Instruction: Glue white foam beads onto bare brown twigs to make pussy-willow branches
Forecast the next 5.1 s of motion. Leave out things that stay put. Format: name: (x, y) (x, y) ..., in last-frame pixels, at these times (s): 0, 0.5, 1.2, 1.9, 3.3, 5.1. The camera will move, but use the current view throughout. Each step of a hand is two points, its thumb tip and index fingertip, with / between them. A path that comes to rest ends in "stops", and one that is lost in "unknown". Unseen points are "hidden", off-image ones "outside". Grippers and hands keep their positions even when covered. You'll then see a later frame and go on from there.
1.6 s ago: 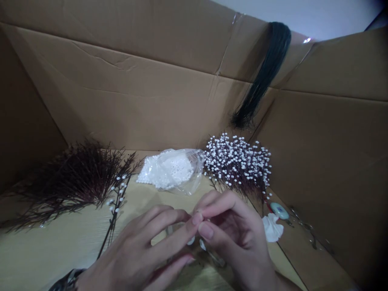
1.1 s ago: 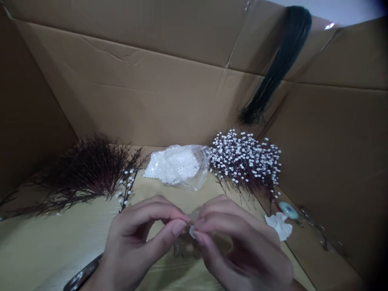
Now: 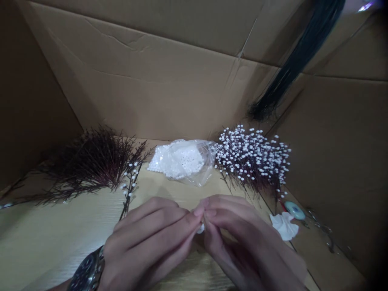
left hand: (185, 222)/(203, 222) (191, 225)/(211, 222) (191, 225)/(210, 223) (191, 224)/(212, 226) (207, 244)/(220, 214) (193, 220)/(194, 224)
right hand: (204, 241)/(194, 223) (215, 220)/(204, 222) (214, 222)/(205, 224) (216, 224)/(207, 221) (215, 219)/(218, 214) unknown

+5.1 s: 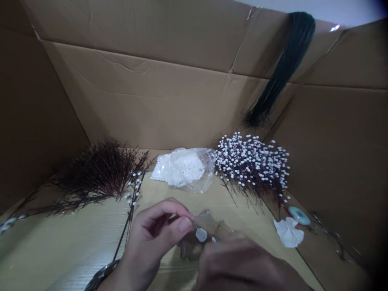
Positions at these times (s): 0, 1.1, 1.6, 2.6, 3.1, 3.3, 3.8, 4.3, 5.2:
left hand: (190, 221)/(192, 225) (204, 240)/(204, 255) (202, 237)/(204, 249) (193, 221)/(186, 220) (168, 199)/(173, 226) (138, 185)/(129, 201) (25, 134)/(14, 127) (35, 131)/(45, 145) (104, 143)/(104, 140)

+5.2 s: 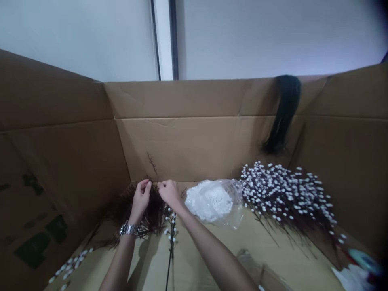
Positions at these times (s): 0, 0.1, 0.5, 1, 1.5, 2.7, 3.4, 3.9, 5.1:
bare brown twig: (155, 171) (152, 174) (195, 185) (209, 224) (223, 228) (222, 223) (222, 222) (225, 224) (222, 221)
glue-tipped cardboard applicator: (273, 280) (273, 280) (278, 283) (283, 285) (297, 275) (242, 242) (240, 244) (240, 243) (256, 243)
left hand: (151, 182)/(150, 179) (155, 183)/(157, 182) (203, 215)/(204, 213) (220, 268)/(227, 281) (225, 275)/(230, 280) (215, 254)/(219, 273) (215, 254)/(220, 270) (218, 255)/(222, 273) (216, 254)/(222, 269)
right hand: (158, 189)/(161, 186) (156, 191)/(160, 190) (222, 251)/(223, 260) outside/(279, 266) (294, 279)/(293, 276) (239, 249)/(249, 267) (238, 251)/(252, 269) (238, 248)/(247, 264) (250, 248)/(254, 258)

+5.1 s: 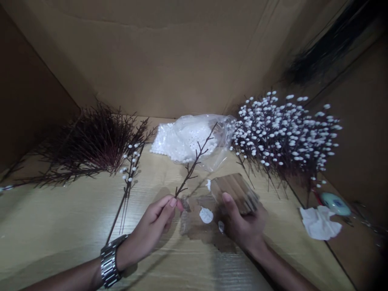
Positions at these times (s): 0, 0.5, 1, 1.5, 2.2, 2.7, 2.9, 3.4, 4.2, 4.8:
bare brown twig: (195, 164) (203, 173) (205, 176) (205, 177) (205, 176) (203, 174) (205, 175) (205, 176) (198, 166) (204, 174)
glue-tipped cardboard applicator: (233, 193) (225, 206) (222, 206) (221, 207) (226, 209) (229, 206) (225, 208) (229, 209) (234, 193) (232, 190)
left hand: (175, 200)/(181, 212) (182, 204)/(184, 218) (182, 206)/(184, 220) (182, 206)/(185, 219) (182, 206)/(185, 219) (181, 205)/(183, 220) (181, 206)/(184, 220) (181, 207)/(183, 221) (176, 202)/(179, 216) (180, 206)/(182, 221)
right hand: (222, 196)/(223, 204) (216, 205)/(221, 224) (214, 207)/(213, 214) (213, 209)/(211, 213) (217, 208)/(215, 197) (219, 207)/(221, 220) (215, 209)/(212, 207) (218, 208)/(215, 203) (223, 197)/(226, 214) (224, 193)/(220, 196)

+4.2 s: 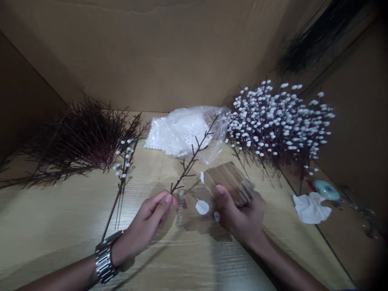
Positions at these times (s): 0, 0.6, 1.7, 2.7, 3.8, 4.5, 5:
bare brown twig: (192, 159) (199, 167) (206, 177) (210, 186) (211, 188) (212, 183) (200, 167)
glue-tipped cardboard applicator: (228, 184) (226, 181) (244, 195) (238, 188) (230, 193) (272, 193) (241, 188)
left hand: (170, 196)/(175, 210) (175, 199)/(178, 214) (178, 203)/(176, 221) (180, 207)/(177, 225) (182, 208)/(179, 224) (179, 205)/(177, 223) (174, 199)/(169, 219)
right hand: (217, 188)/(221, 205) (218, 184)/(214, 188) (229, 194)/(231, 187) (226, 188)/(228, 198) (224, 194)/(222, 187) (245, 193)/(249, 204) (230, 188)/(225, 193)

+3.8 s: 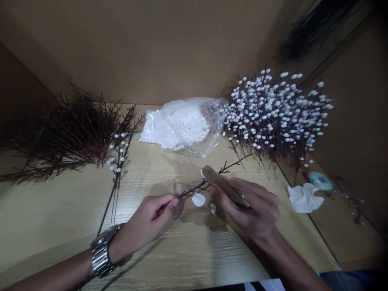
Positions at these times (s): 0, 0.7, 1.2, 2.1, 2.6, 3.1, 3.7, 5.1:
bare brown twig: (207, 181) (208, 176) (196, 161) (199, 164) (200, 166) (199, 163) (211, 180) (210, 174)
glue-tipped cardboard applicator: (225, 185) (267, 185) (236, 180) (233, 184) (233, 185) (241, 187) (263, 184) (273, 183)
left hand: (178, 201)/(175, 217) (175, 198)/(172, 216) (170, 193)/(165, 212) (171, 195)/(168, 213) (172, 194)/(168, 213) (171, 195)/(167, 213) (176, 202)/(172, 218) (175, 200)/(172, 218)
right hand: (219, 186)/(217, 179) (240, 185)/(244, 196) (225, 180)/(221, 186) (222, 183)/(230, 159) (223, 184)/(229, 160) (227, 184)/(238, 160) (241, 183)/(244, 182) (245, 183)/(248, 189)

